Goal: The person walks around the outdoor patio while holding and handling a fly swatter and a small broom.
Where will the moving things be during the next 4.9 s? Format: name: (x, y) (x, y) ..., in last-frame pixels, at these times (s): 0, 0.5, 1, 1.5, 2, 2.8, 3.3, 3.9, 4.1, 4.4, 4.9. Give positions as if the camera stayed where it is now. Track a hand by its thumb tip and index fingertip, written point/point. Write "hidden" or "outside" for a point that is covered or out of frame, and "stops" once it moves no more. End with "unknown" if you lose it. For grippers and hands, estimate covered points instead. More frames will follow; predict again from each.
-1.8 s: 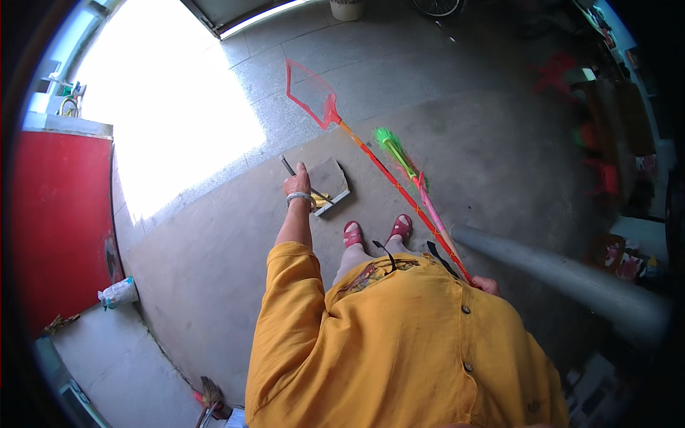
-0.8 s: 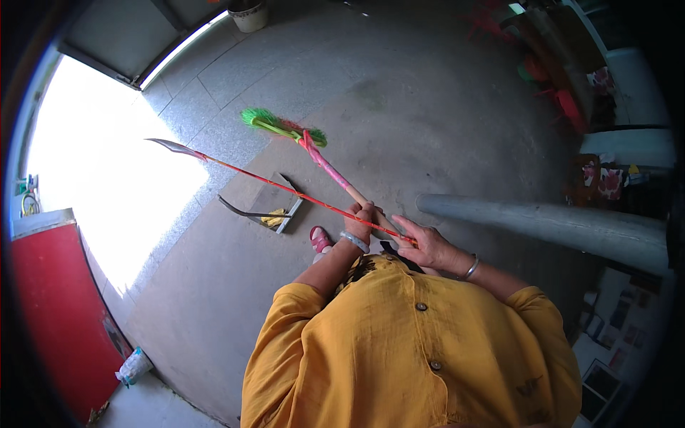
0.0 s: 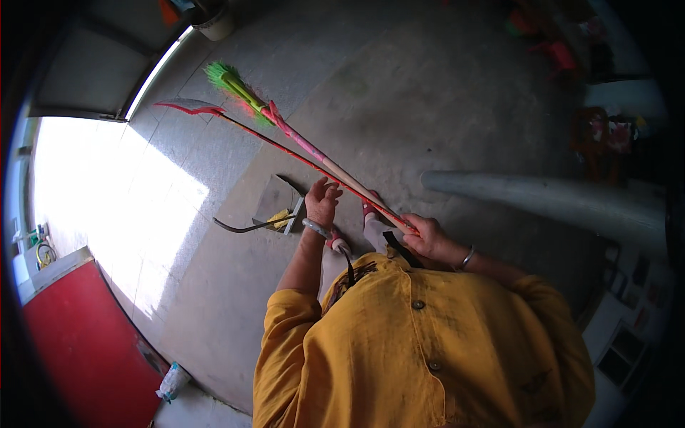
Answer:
red long-handled fly swatter: (287, 151) (343, 117) (332, 124) (335, 120) (333, 124) (314, 191) (334, 174) (327, 184) (326, 187) (332, 196) (329, 197)
small broom with green bristles: (296, 138) (359, 103) (340, 118) (351, 116) (345, 110) (322, 181) (341, 169) (342, 174) (342, 172) (347, 174) (349, 172)
long-handled metal dustpan: (278, 207) (276, 208) (276, 206) (286, 201) (296, 193) (287, 202) (293, 224) (293, 232) (294, 224) (283, 206) (287, 193)
left hand: (334, 184)/(332, 179) (234, 232)/(219, 238) (231, 226)/(221, 231) (255, 203)/(256, 213) (284, 186)/(282, 195) (270, 208)/(270, 219) (253, 246)/(264, 253) (246, 250)/(262, 254) (241, 239)/(254, 244) (239, 224)/(247, 233) (256, 203)/(249, 202)
right hand: (409, 235)/(403, 216) (415, 178)/(411, 163) (417, 198)/(414, 183) (404, 176)/(402, 167) (409, 181)/(404, 166) (421, 253)/(409, 243) (419, 252)/(413, 243) (406, 246)/(403, 241) (406, 247)/(399, 240) (411, 242)/(405, 234) (397, 238)/(391, 225)

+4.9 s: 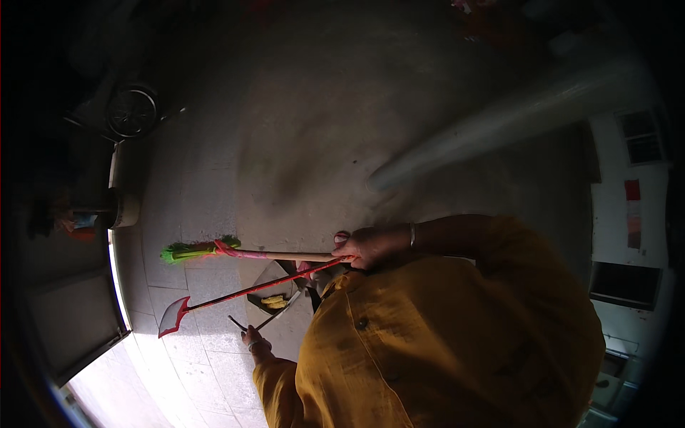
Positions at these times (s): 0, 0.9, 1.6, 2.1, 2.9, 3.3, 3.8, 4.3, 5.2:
red long-handled fly swatter: (254, 289) (237, 286) (257, 154) (413, 88) (428, 77) (414, 80) (406, 80) (398, 88) (380, 133)
small broom with green bristles: (248, 254) (233, 271) (230, 274) (228, 272) (232, 242) (234, 237) (228, 246) (220, 260) (227, 242)
left hand: (250, 325)/(248, 328) (313, 264)/(307, 264) (259, 291)/(258, 295) (238, 297)/(240, 301) (233, 273)/(233, 277) (219, 278)/(226, 281) (212, 290)/(215, 293) (203, 311)/(206, 313) (229, 282)/(231, 285)
right hand: (351, 261)/(336, 254) (351, 261)/(340, 258) (382, 238)/(369, 220) (430, 218)/(432, 189) (427, 153)/(431, 137) (405, 142)/(412, 132) (399, 129)/(405, 119) (391, 125)/(395, 113) (408, 195)/(400, 193)

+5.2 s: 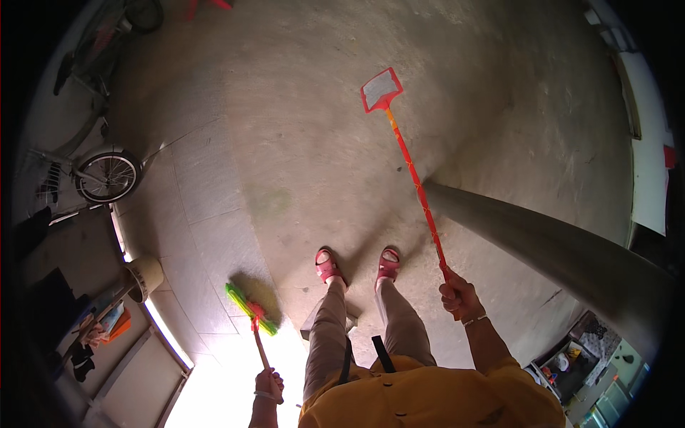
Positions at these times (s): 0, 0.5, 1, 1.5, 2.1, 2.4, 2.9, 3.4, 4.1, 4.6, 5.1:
red long-handled fly swatter: (413, 171) (373, 203) (360, 279) (366, 283) (357, 284) (363, 290) (373, 280) (389, 295) (395, 312) (397, 318) (349, 287)
small broom with green bristles: (255, 324) (255, 333) (242, 339) (243, 317) (294, 326) (296, 322) (295, 320) (300, 305) (308, 295) (304, 308) (265, 307)
left hand: (271, 367)/(274, 368) (272, 362)/(274, 366) (255, 358)/(258, 366) (253, 357)/(258, 361) (295, 357)/(297, 359) (296, 350)/(298, 352) (297, 346)/(301, 350) (293, 339)/(299, 344) (289, 336)/(295, 341) (294, 350)/(298, 356) (256, 349)/(257, 352)
right hand: (455, 277)/(444, 266) (462, 344)/(445, 330) (460, 382)/(444, 366) (446, 385)/(442, 367) (449, 382)/(448, 372) (453, 369)/(452, 365) (453, 364)/(453, 360) (448, 366)/(449, 363) (441, 376)/(440, 372) (442, 382)/(442, 378) (425, 395)/(422, 385)

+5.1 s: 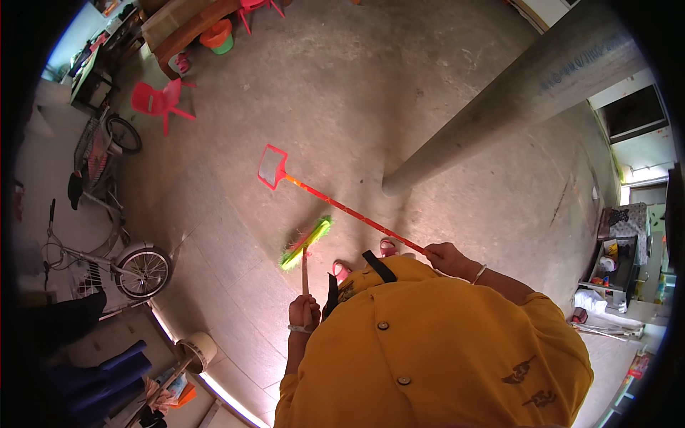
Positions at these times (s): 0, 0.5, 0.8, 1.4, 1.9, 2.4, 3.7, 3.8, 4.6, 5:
red long-handled fly swatter: (340, 205) (318, 169) (286, 120) (275, 73) (282, 24) (278, 23) (287, 26) (288, 24) (313, 13) outside
small broom with green bristles: (305, 255) (264, 228) (250, 206) (230, 149) (239, 109) (256, 105) (249, 109) (250, 110) (255, 87) (267, 44)
left hand: (309, 293)/(311, 296) (264, 262)/(265, 266) (243, 236)/(244, 239) (222, 165)/(221, 167) (228, 124)/(226, 126) (243, 119)/(241, 119) (256, 133)/(254, 134) (257, 133)/(256, 135) (247, 103)/(243, 103) (256, 59)/(254, 59)
right hand: (430, 256)/(426, 256) (398, 226)/(390, 215) (383, 188)/(376, 175) (346, 140)/(344, 126) (333, 97)/(329, 79) (329, 97)/(325, 81) (328, 92)/(326, 77) (331, 90)/(329, 75) (358, 60)/(355, 49) (352, 40)/(351, 30)

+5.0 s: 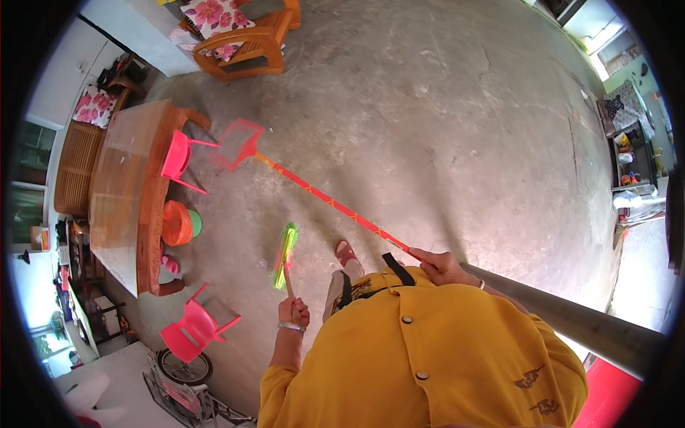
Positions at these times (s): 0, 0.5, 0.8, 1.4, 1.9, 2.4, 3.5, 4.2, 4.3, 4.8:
red long-handled fly swatter: (317, 193) (303, 159) (321, 136) (369, 68) (378, 40) (385, 14) outside outside (405, 0) outside
small broom with green bristles: (286, 265) (285, 212) (296, 207) (309, 170) (319, 94) (332, 60) (346, 55) (331, 50) stops
left hand: (296, 294)/(296, 299) (293, 248)/(293, 252) (301, 239)/(297, 243) (300, 194)/(296, 198) (314, 118)/(309, 120) (325, 81)/(322, 81) (346, 72)/(344, 72) (348, 65)/(347, 66) stops
right hand: (424, 265)/(413, 251) (409, 244)/(399, 224) (415, 222)/(406, 202) (442, 169)/(437, 151) (436, 129)/(434, 112) (430, 90)/(431, 72) (466, 68)/(463, 55) (459, 44)/(455, 36) (455, 41)/(451, 34) (446, 27)/(441, 20)

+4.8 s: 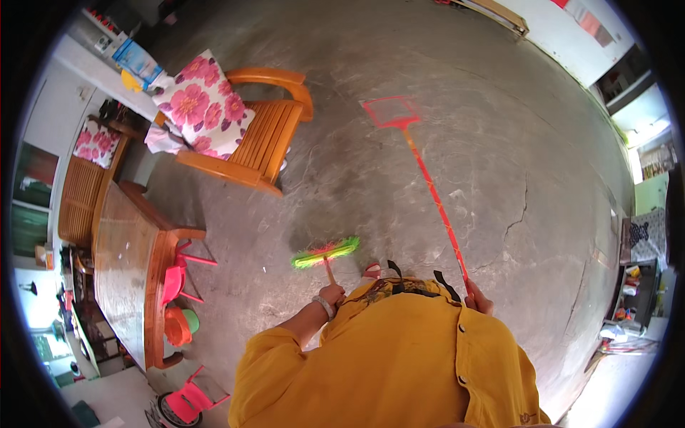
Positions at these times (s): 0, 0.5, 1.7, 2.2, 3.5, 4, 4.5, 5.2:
red long-handled fly swatter: (430, 184) (413, 208) (420, 209) (478, 193) (453, 202) (446, 226) (445, 261) hidden
small broom with green bristles: (325, 259) (336, 259) (376, 217) (480, 189) (465, 253) (456, 251) (442, 257) hidden
left hand: (346, 289)/(344, 289) (352, 288)/(349, 290) (355, 255)/(352, 258) (437, 235)/(436, 237) (450, 263)/(454, 273) (431, 268)/(429, 271) (369, 264)/(368, 262) (516, 319)/(520, 312)
right hand: (473, 297)/(474, 279) (473, 302)/(472, 288) (469, 306)/(469, 292) (475, 313)/(481, 300) (450, 277)/(445, 272) (443, 286)/(438, 287) (445, 316)/(443, 318) unknown

